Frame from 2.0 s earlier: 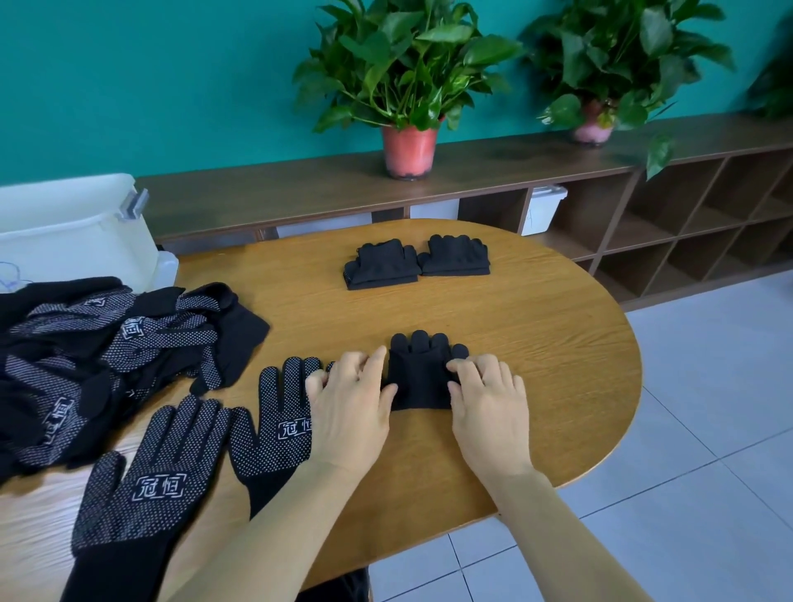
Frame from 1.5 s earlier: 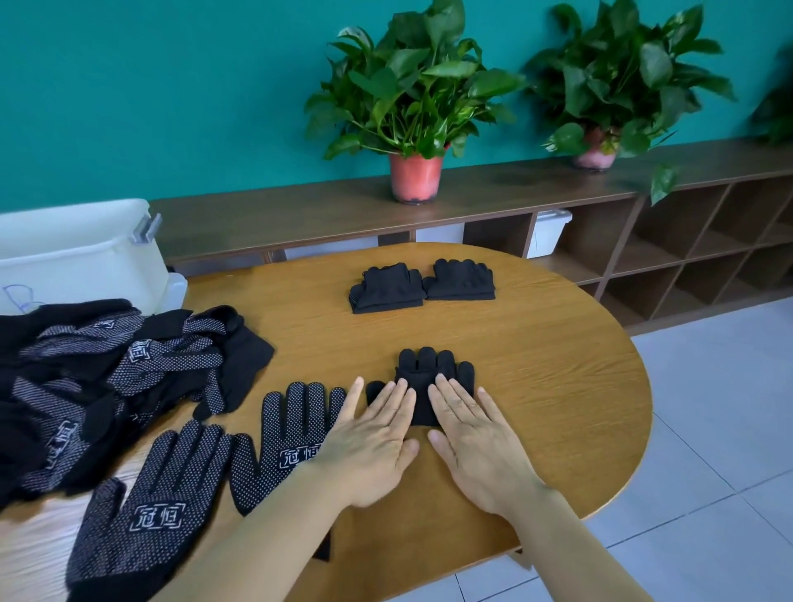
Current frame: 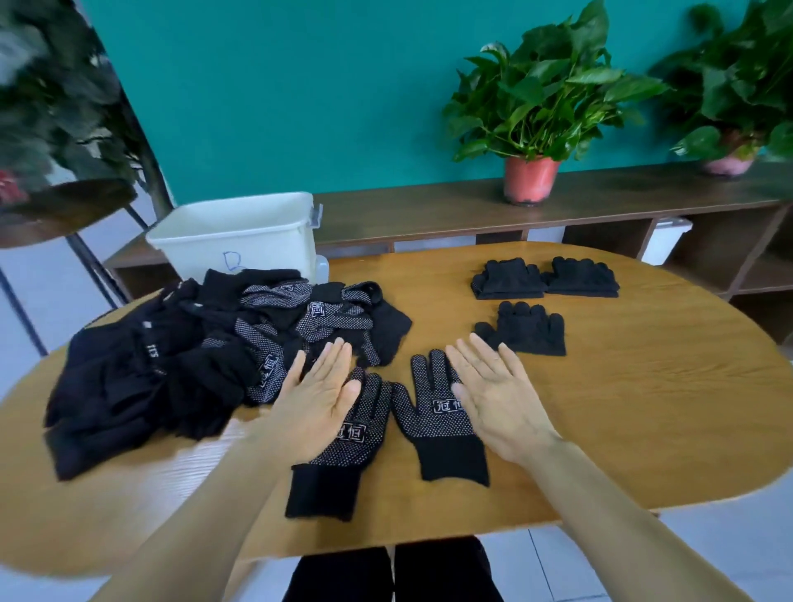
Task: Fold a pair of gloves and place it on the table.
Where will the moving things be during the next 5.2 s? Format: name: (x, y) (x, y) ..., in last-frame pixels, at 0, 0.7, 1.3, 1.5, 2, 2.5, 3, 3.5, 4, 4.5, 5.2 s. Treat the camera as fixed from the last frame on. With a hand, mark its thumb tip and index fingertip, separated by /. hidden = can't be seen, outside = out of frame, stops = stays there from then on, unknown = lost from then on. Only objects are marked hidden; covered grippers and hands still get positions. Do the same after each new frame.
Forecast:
black glove with dotted palm: hidden hidden hidden hidden (273, 349) (234, 349) (313, 384) (352, 372) (373, 383) (429, 357) (455, 318)
left hand: (352, 388)/(348, 336) (362, 434)/(352, 392) (269, 418)/(285, 390) (277, 409)/(296, 380) (275, 357)/(285, 358) (242, 290)/(244, 292) (299, 321)/(246, 351) (350, 322)/(328, 324) (364, 343)/(371, 319) (402, 312)/(403, 318) (437, 302)/(438, 308)
right hand: (457, 374)/(457, 359) (395, 423)/(415, 386) (351, 392)/(342, 370) (333, 382)/(323, 360) (325, 367)/(310, 345) (281, 295)/(286, 264) (337, 313)/(362, 335) (357, 301)/(381, 344) (391, 321)/(393, 307) (435, 308)/(484, 340) (468, 303)/(502, 322)

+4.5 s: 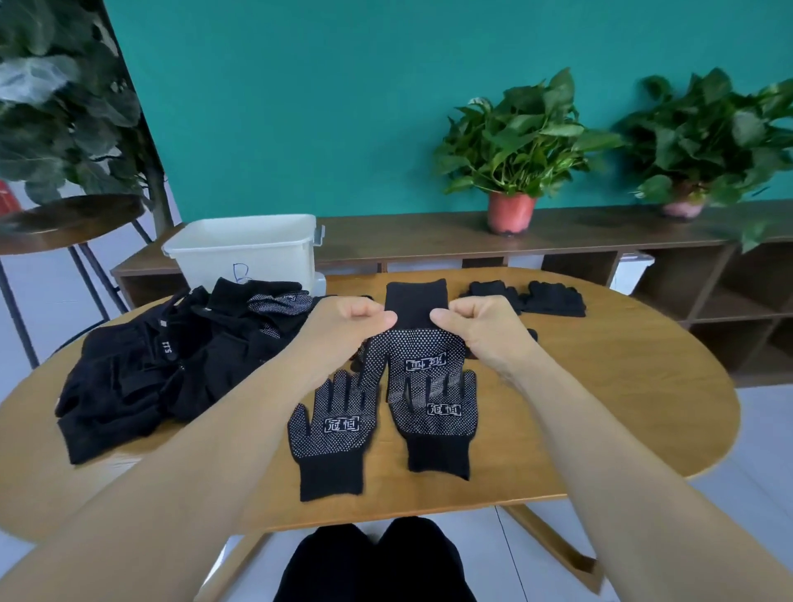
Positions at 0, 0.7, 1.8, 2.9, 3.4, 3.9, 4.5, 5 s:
black glove with dotted palm: (418, 350) (440, 325) (436, 396) (434, 414) (437, 406) (437, 406) (434, 413) (440, 423)
left hand: (396, 313)/(396, 319) (425, 311)/(426, 317) (412, 435)/(416, 436) (402, 403)/(420, 391) (441, 420)/(429, 377) (425, 452)/(422, 403) (422, 468)/(417, 468) (426, 484)/(425, 442)
right hand: (424, 310)/(464, 338) (452, 312)/(481, 329) (473, 464)/(451, 441) (468, 411)/(451, 398) (450, 407)/(457, 372) (446, 443)/(446, 399) (441, 471)/(456, 425) (475, 467)/(453, 427)

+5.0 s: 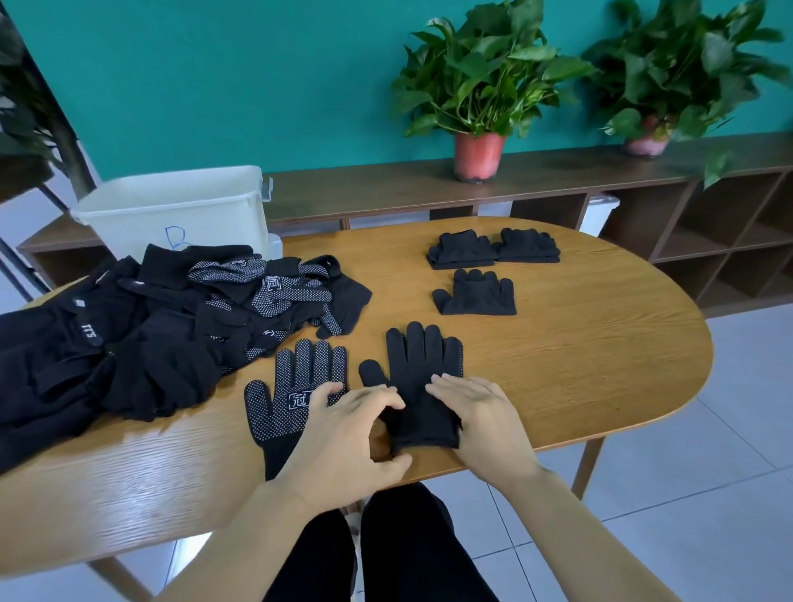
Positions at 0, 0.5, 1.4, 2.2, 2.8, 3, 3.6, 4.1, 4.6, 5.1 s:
black glove with dotted palm: (419, 385) (424, 382) (433, 365) (434, 360) (432, 359) (433, 358) (464, 316) (484, 232) (474, 293) (477, 290)
left hand: (408, 452)/(404, 407) (408, 441)/(407, 379) (412, 368)/(401, 344) (435, 399)/(423, 346) (423, 385)/(413, 364) (423, 381)/(415, 362) (423, 353)/(435, 313) (466, 226)/(477, 204) (441, 323)/(456, 289) (457, 336)/(471, 315)
right hand: (458, 426)/(432, 388) (448, 412)/(436, 391) (450, 365)/(468, 343) (450, 395)/(439, 348) (433, 381)/(445, 365) (435, 383)/(447, 350) (493, 347)/(485, 316) (508, 256)/(500, 230) (509, 312)/(495, 278) (498, 334)/(491, 307)

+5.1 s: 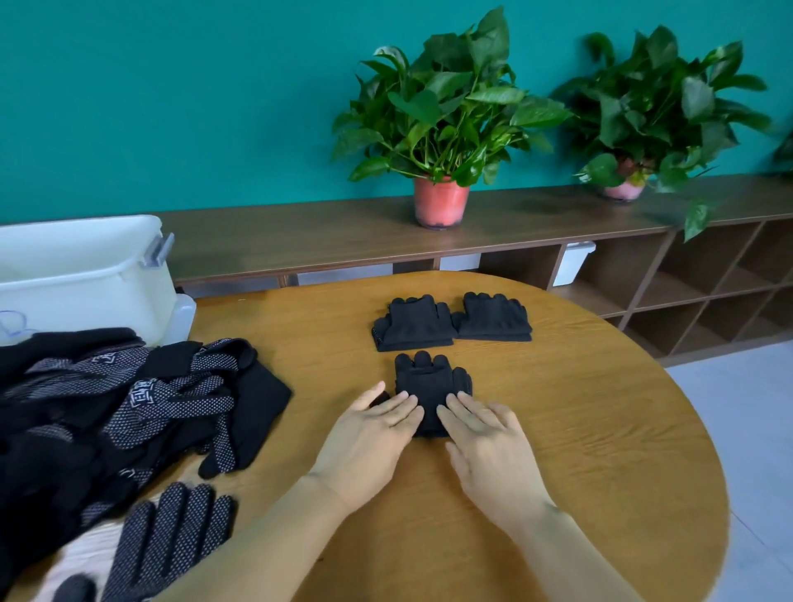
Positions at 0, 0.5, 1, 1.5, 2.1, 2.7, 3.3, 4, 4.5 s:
black glove with dotted palm: (428, 391) (424, 392) (409, 385) (321, 359) (326, 323) (324, 331) stops
black glove with dotted palm: (258, 407) (258, 407) (258, 407) (258, 407) (258, 407) (258, 407) (258, 407) (256, 406) (269, 434)
left hand: (400, 453)/(420, 424) (402, 430)/(420, 400) (381, 449)/(391, 416) (286, 433)/(300, 400) (295, 350)/(319, 314) (111, 431)/(148, 370) (93, 546)/(114, 506) (194, 472)/(211, 423) (180, 513)/(200, 459)
right hand: (453, 453)/(445, 415) (453, 445)/(446, 413) (430, 433)/(424, 402) (351, 405)/(340, 390) (357, 369)/(351, 345) (325, 419)/(299, 368) (274, 513)/(266, 491) (284, 425)/(273, 410) (293, 470)/(294, 461)

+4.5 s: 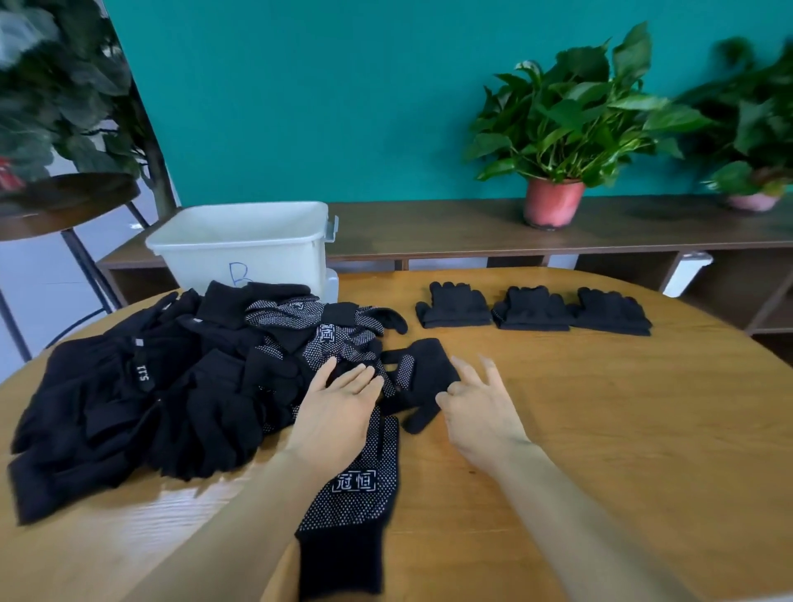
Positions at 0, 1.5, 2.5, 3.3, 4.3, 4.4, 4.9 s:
black glove with dotted palm: (424, 376) (436, 347) (421, 365) (427, 404) (467, 396) (461, 414) (479, 392)
left hand: (354, 426)/(370, 387) (434, 269)/(439, 273) (376, 298)/(372, 271) (481, 378)/(445, 349) (482, 369)/(454, 353) (497, 372)/(461, 367) (465, 344)/(471, 352)
right hand: (447, 405)/(442, 401) (460, 310)/(461, 307) (425, 309)/(433, 321) (414, 323)/(421, 331) (463, 326)/(486, 356) (453, 322)/(466, 362) (486, 351)/(503, 358)

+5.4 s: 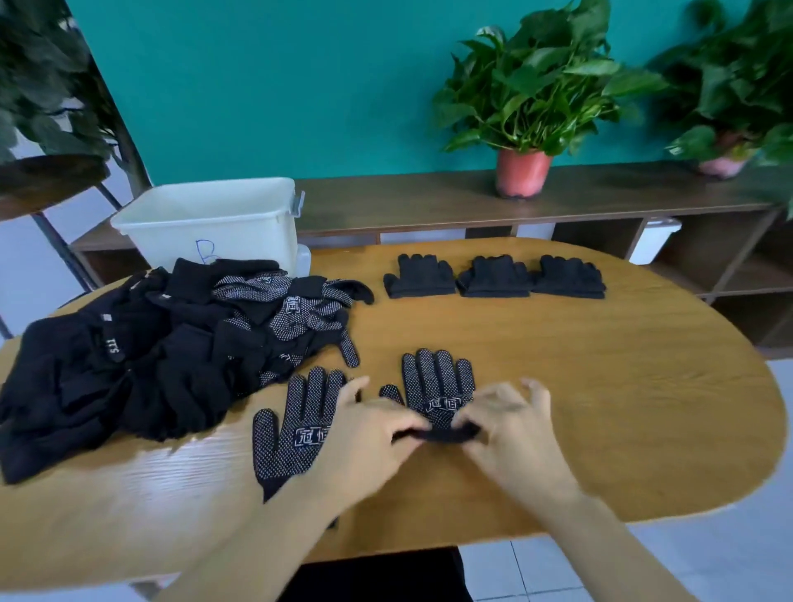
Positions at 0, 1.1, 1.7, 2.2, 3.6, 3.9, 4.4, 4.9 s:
black glove with dotted palm: (436, 397) (440, 425) stops
black knit glove: hidden hidden hidden hidden (280, 271) (227, 250) (284, 341) (391, 362)
left hand: (423, 444)/(431, 431) (442, 471)/(429, 400) (425, 447)/(416, 393) (278, 415)/(290, 403) (274, 248)/(261, 272) (222, 210)/(189, 236) (244, 259)/(242, 294) (360, 318)/(332, 350)
right hand: (462, 454)/(455, 438) (435, 415)/(438, 376) (432, 423)/(447, 386) (362, 386)/(357, 369) (300, 257)/(306, 244) (270, 242)/(282, 213) (289, 282)/(285, 297) (387, 293)/(413, 326)

